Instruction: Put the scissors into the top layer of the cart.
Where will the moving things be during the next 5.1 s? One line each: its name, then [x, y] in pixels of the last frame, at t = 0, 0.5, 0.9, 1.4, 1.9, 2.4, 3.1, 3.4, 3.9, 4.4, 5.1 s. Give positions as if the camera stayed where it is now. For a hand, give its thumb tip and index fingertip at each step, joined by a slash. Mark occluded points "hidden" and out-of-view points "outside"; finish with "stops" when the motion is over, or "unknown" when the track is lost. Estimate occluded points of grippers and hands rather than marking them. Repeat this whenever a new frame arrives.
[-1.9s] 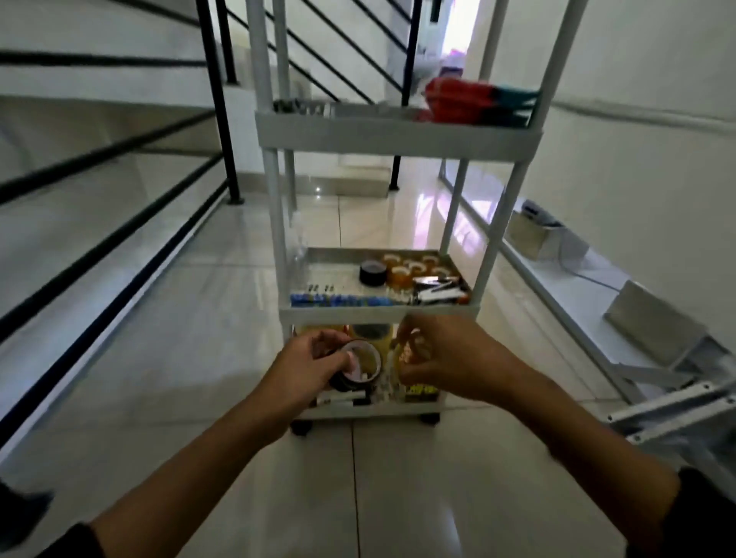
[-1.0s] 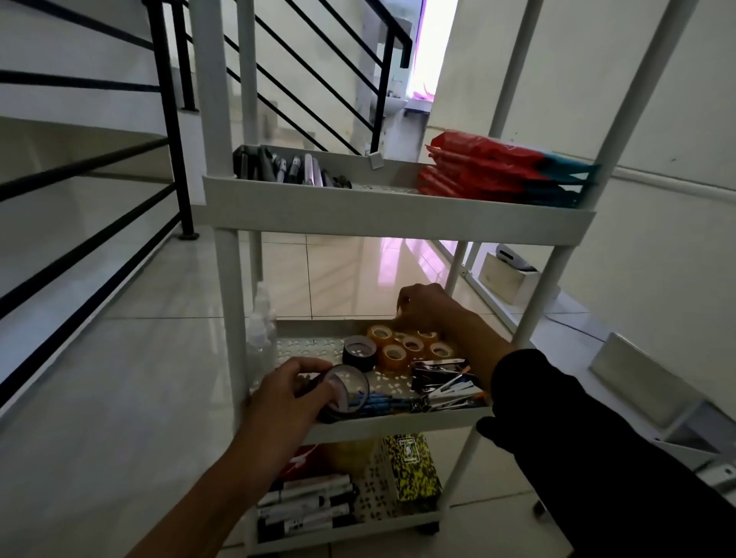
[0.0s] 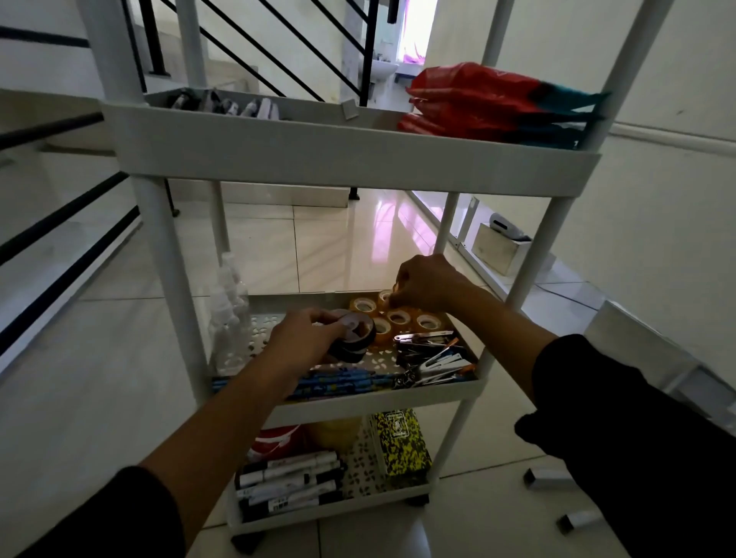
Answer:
black tape roll: [354, 330] [353, 336] [346, 347] [341, 343] [334, 343] [337, 347] [339, 350] [323, 341] [339, 340] [340, 337] hidden
left hand: [349, 326]/[348, 320] [348, 325]/[333, 315] [345, 330]/[336, 323] [340, 329]/[323, 326] [335, 329]/[318, 327] [334, 335]/[322, 333] [338, 345]/[323, 343] [328, 333]/[306, 336] [348, 325]/[324, 327] [352, 344]/[332, 335] outside
right hand: [385, 295]/[401, 282] [385, 300]/[400, 285] [373, 304]/[381, 284] [358, 367]/[363, 331] [364, 341]/[362, 318] [354, 354]/[357, 326] [360, 351]/[359, 330] [357, 356]/[360, 332] [349, 363]/[348, 329] [351, 351]/[356, 325] outside

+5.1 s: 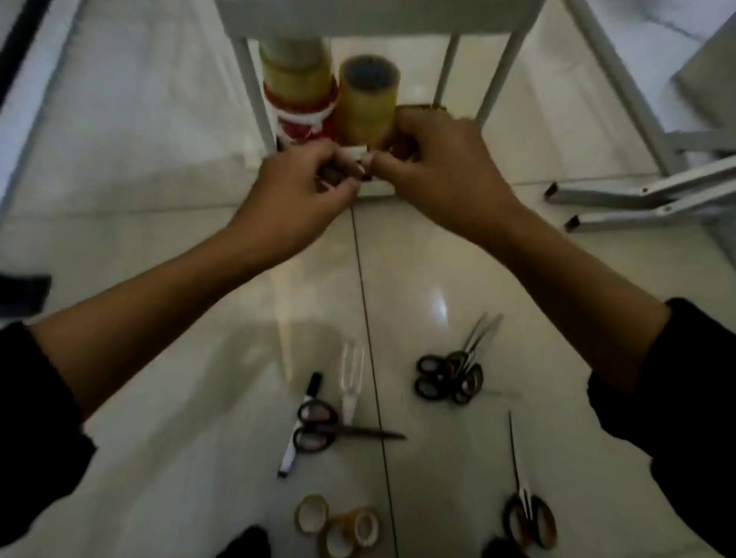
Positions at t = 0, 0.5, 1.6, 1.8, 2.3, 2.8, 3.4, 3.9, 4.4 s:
bunch of yellow tape rolls: [351, 533] outside outside [337, 549] [350, 489] [392, 95] outside outside outside
small yellowish tape rolls: [312, 514] [309, 545] hidden hidden hidden [256, 45] outside outside hidden
small white-cored tape roll: hidden outside outside outside [329, 457] [291, 172] hidden hidden hidden
left hand: [360, 178]/[363, 168] [323, 538]/[326, 494] outside outside [363, 548]/[373, 515] [335, 170]/[327, 128] outside outside outside
right hand: [361, 150]/[371, 154] outside/[338, 495] outside/[327, 523] [360, 548]/[337, 496] [355, 488]/[347, 429] [380, 206]/[387, 150] outside outside outside

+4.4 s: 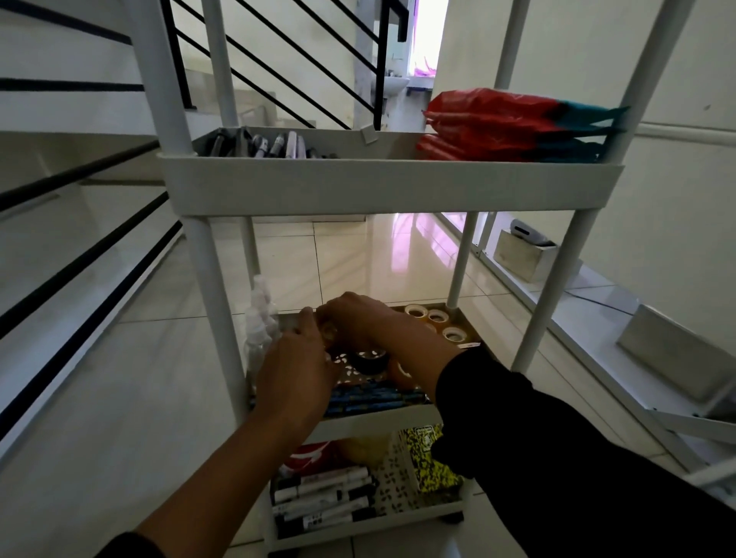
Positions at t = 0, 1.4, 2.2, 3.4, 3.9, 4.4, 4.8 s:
bunch of yellow tape rolls: [329, 334] hidden [354, 328] [339, 355] [336, 361] [338, 372] [338, 372]
small yellowish tape rolls: hidden [316, 336] [336, 343] [326, 342] [323, 346] [320, 354] [320, 354]
left hand: [334, 353]/[312, 302] [340, 329]/[310, 299] [356, 370]/[328, 310] [352, 381]/[315, 322] [336, 368]/[318, 332] outside outside
right hand: [325, 346]/[320, 329] [339, 340]/[330, 333] [354, 317]/[352, 311] [341, 341]/[338, 335] [332, 335]/[340, 330] outside outside

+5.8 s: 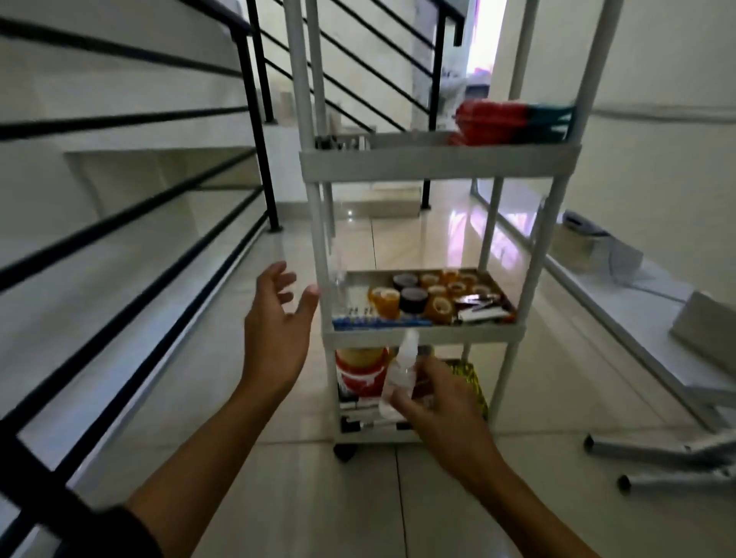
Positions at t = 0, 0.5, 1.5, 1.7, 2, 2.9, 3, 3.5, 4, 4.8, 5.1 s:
clear spray bottle: [401, 373] [363, 251] [355, 281] stops
left hand: [313, 285]/[288, 259] [322, 256]/[323, 239] [317, 270]/[310, 247] [331, 351]/[327, 334] outside outside outside outside outside outside [441, 557]/outside
right hand: [385, 389]/[393, 372] [351, 263]/[365, 249] [357, 265]/[368, 253] [384, 329]/[385, 324] outside/[459, 554] outside outside outside outside outside outside

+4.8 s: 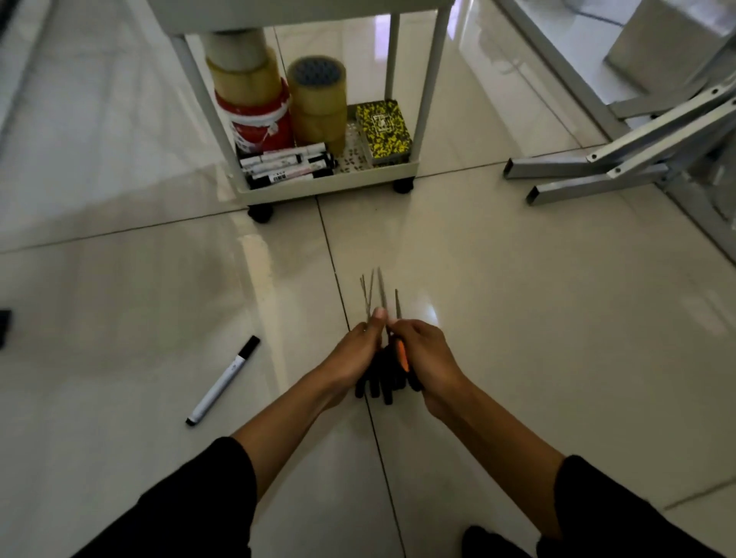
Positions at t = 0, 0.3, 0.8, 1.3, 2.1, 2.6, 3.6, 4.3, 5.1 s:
black and pink scissors: [367, 339] [343, 307] [257, 36] hidden hidden hidden hidden hidden hidden
black and orange scissors: [400, 343] [363, 304] outside hidden hidden hidden hidden hidden hidden
bunch of black, green and blue scissors: [375, 351] [352, 315] [277, 46] hidden hidden hidden hidden hidden hidden
black, green and orange scissors: [388, 354] [362, 321] [306, 86] hidden hidden hidden hidden hidden hidden
left hand: [387, 304]/[400, 331] [357, 247]/[391, 288] outside unknown
right hand: [393, 317]/[381, 337] [354, 252]/[334, 275] outside unknown

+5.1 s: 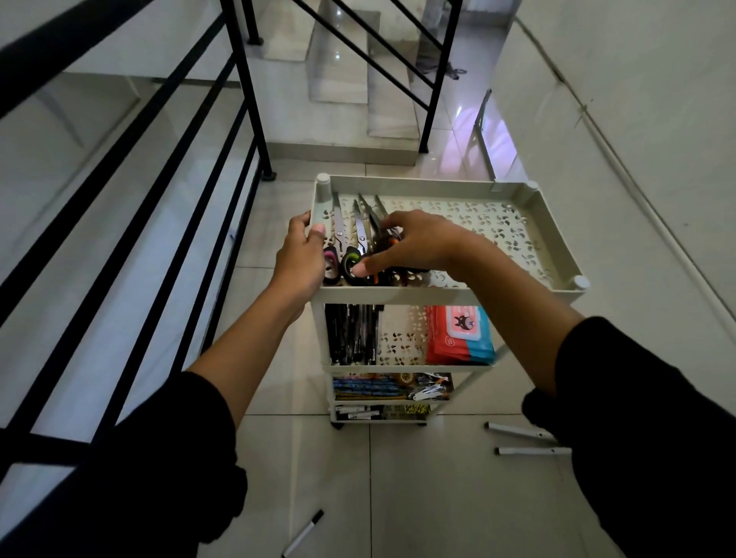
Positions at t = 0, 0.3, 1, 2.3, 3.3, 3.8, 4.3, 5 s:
black and orange scissors: [374, 244] [363, 237] [353, 254] [372, 254] hidden hidden hidden hidden
bunch of black, green and blue scissors: [355, 251] [348, 244] [339, 254] [353, 249] hidden hidden hidden hidden
black, green and orange scissors: [397, 259] [373, 229] hidden [386, 257] hidden hidden hidden hidden
white marker with black cap: [302, 534] [302, 534] [302, 534] [302, 534] [308, 536] [330, 503] [358, 421] [348, 417]
left hand: [315, 221]/[316, 213] [314, 216]/[315, 211] [309, 224]/[324, 217] [292, 230]/[307, 230] [308, 539]/[301, 528] [335, 495]/[331, 490] [322, 415]/[328, 411] [325, 405]/[345, 405]
right hand: [353, 269]/[375, 229] [329, 258]/[358, 231] [325, 227]/[331, 232] [394, 220]/[389, 214] [325, 527]/[319, 510] [332, 488]/[333, 480] [369, 404]/[364, 394] [363, 409]/[354, 399]

